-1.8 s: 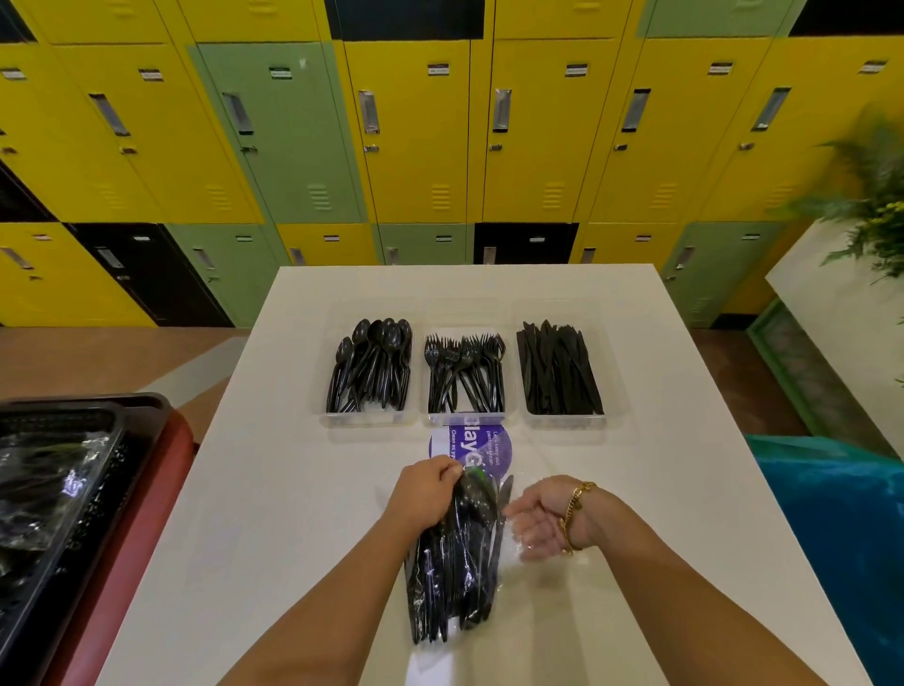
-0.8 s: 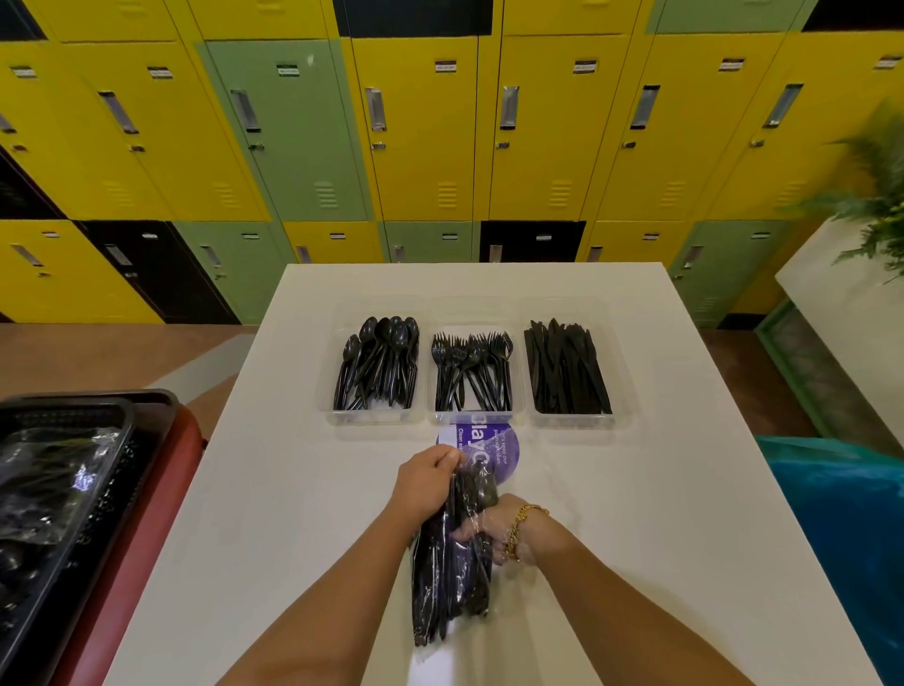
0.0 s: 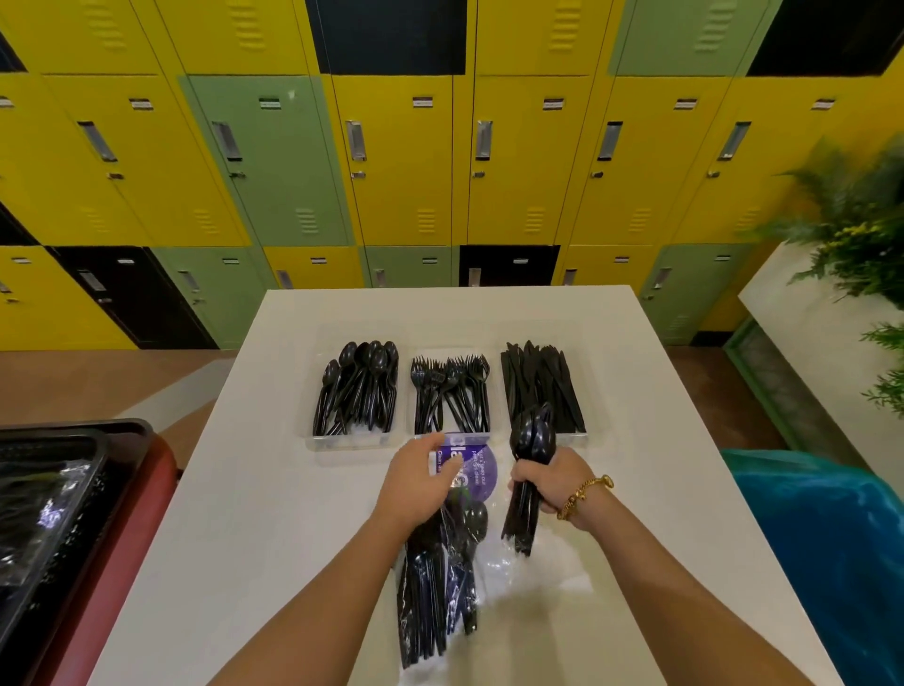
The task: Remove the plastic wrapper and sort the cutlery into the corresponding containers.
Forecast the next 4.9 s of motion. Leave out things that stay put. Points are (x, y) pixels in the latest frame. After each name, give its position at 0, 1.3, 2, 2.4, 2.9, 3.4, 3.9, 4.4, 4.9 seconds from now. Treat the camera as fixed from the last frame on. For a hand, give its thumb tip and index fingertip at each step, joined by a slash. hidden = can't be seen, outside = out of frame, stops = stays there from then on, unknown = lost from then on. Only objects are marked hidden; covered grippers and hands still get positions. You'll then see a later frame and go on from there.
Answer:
clear plastic bag: (487, 580) (492, 557) stops
bunch of black plastic spoons and knives: (528, 474) (458, 368) (466, 343) (472, 341) (462, 349) (468, 355) (472, 356) (447, 356) (356, 366)
few black plastic knives: hidden (482, 354) (500, 342) (506, 340) (548, 356) hidden hidden hidden hidden
few black plastic knives: hidden hidden (459, 320) (467, 319) (446, 331) (463, 339) (489, 336) (528, 336) (520, 371)
left hand: (456, 453)/(448, 430) (464, 392)/(478, 398) (487, 358)/(484, 346) (491, 353)/(494, 347) (483, 357)/(491, 358) (486, 363)/(486, 371) (500, 362)/(490, 369) (460, 354)/(463, 371) (368, 366)/(359, 380)
right hand: (513, 478)/(515, 483) (457, 368)/(462, 380) (490, 347)/(484, 354) (493, 345)/(494, 359) (539, 363)/(548, 364) (514, 316)/(520, 329) (474, 340)/(488, 353) (515, 333)/(519, 340) (518, 351)/(522, 356)

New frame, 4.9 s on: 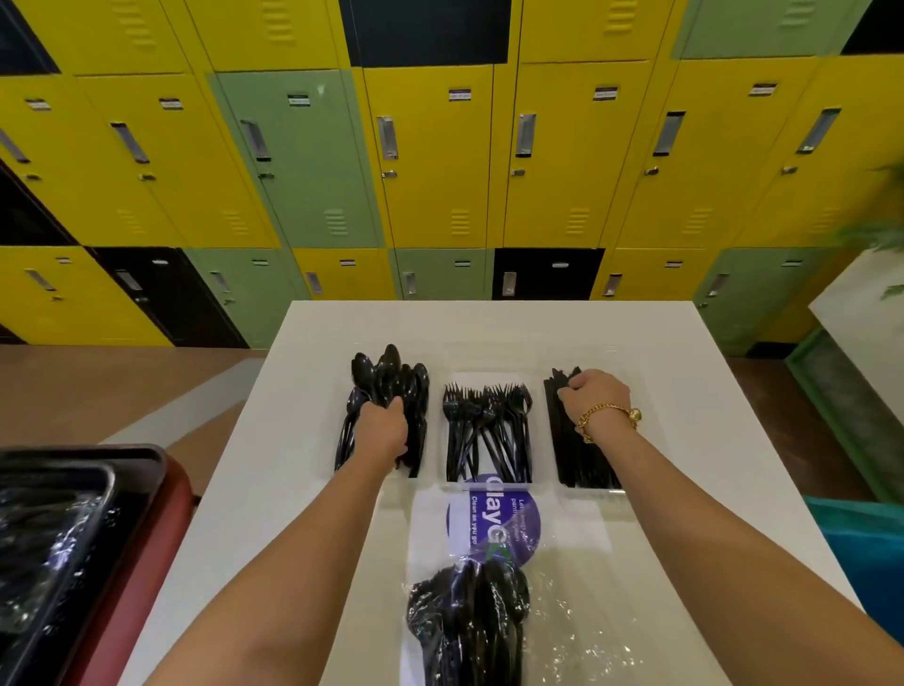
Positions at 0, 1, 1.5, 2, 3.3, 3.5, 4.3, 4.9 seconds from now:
clear plastic bag: (523, 620) (528, 598) (516, 623) (489, 631) (494, 611) (501, 612) (515, 593) (515, 593)
bunch of black plastic spoons: hidden hidden hidden (481, 646) (501, 638) (533, 622) (520, 457) (409, 411)
left hand: (395, 397)/(384, 410) (431, 417)/(433, 402) (475, 547)/(463, 549) (455, 551)/(461, 562) (458, 545)/(464, 545) (460, 543)/(462, 543) (536, 494)/(548, 496) (425, 441)/(430, 455)
right hand: (567, 387)/(570, 392) (536, 515)/(546, 526) (533, 631)/(551, 652) (485, 664)/(491, 673) (485, 635)/(494, 648) (517, 619)/(524, 633) (496, 455)/(508, 466) (387, 419)/(411, 423)

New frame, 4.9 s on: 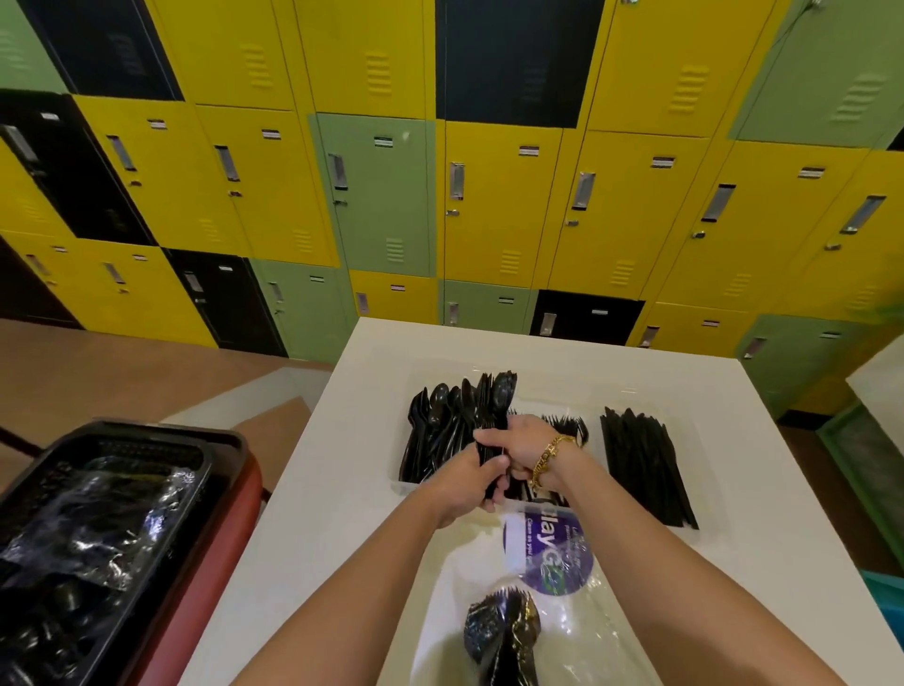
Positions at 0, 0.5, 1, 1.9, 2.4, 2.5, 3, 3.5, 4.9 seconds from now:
clear plastic bag: (544, 622) (544, 622) (544, 622) (557, 627) (530, 641) (531, 642) (536, 650) (554, 637) (558, 645)
bunch of black plastic spoons: (493, 427) (449, 413) (453, 429) hidden hidden hidden hidden hidden hidden
bunch of black plastic forks: (504, 644) (504, 644) (504, 644) (504, 644) (504, 644) (504, 644) (492, 671) (522, 646) (654, 509)
left hand: (505, 456)/(512, 469) (424, 411)/(417, 405) (439, 447)/(436, 434) (489, 483)/(493, 479) (470, 564)/(432, 568) (457, 568)/(424, 596) (478, 595)/(500, 655) (494, 595)/(500, 627) (489, 557)/(442, 564)
right hand: (472, 432)/(494, 438) (437, 408)/(463, 405) (462, 433)/(466, 427) (571, 553)/(579, 559) (607, 656)/(595, 653) (595, 681)/(589, 683) (519, 684)/outside (508, 685)/(503, 662) (632, 521)/(643, 519)

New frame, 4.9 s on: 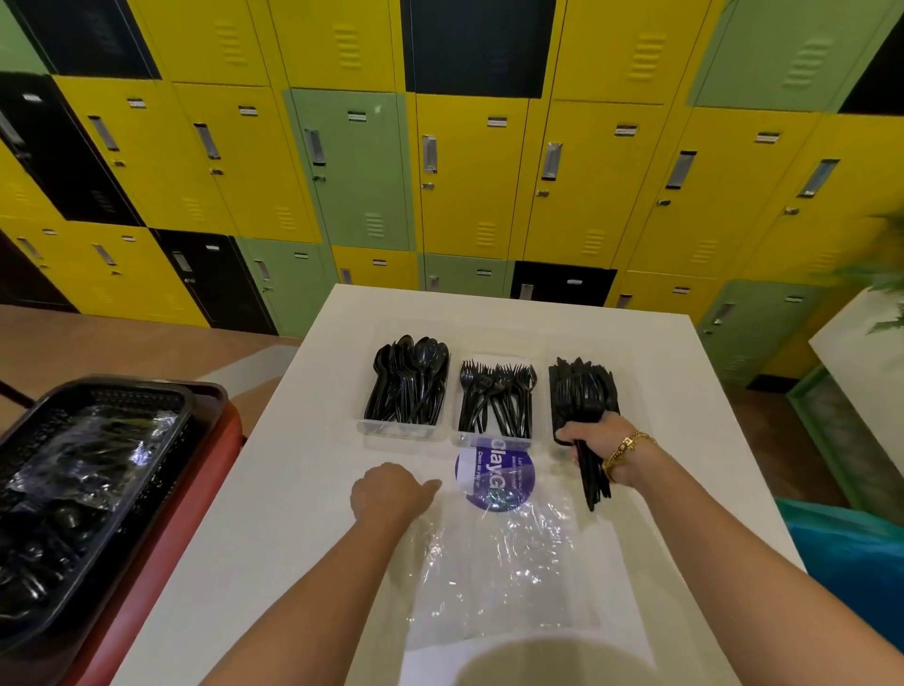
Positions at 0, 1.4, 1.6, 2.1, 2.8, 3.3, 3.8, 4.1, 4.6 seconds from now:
clear plastic bag: (506, 559) (487, 526) (487, 526) (491, 570) (630, 420) (725, 433) (865, 509) outside outside
bunch of black plastic forks: (586, 436) (500, 396) stops
left hand: (434, 473)/(396, 483) (484, 407)/(472, 396) (491, 399)/(484, 397) (479, 517)/(485, 485) (591, 425)/(569, 423) (655, 411)/(643, 440) (770, 457)/(754, 450) (810, 453)/(818, 452) (865, 521)/(830, 475)
right hand: (556, 438)/(565, 435) (497, 389)/(521, 389) (507, 388)/(524, 391) (545, 424)/(559, 421) (650, 456)/(672, 496) (775, 458)/(774, 460) outside outside outside

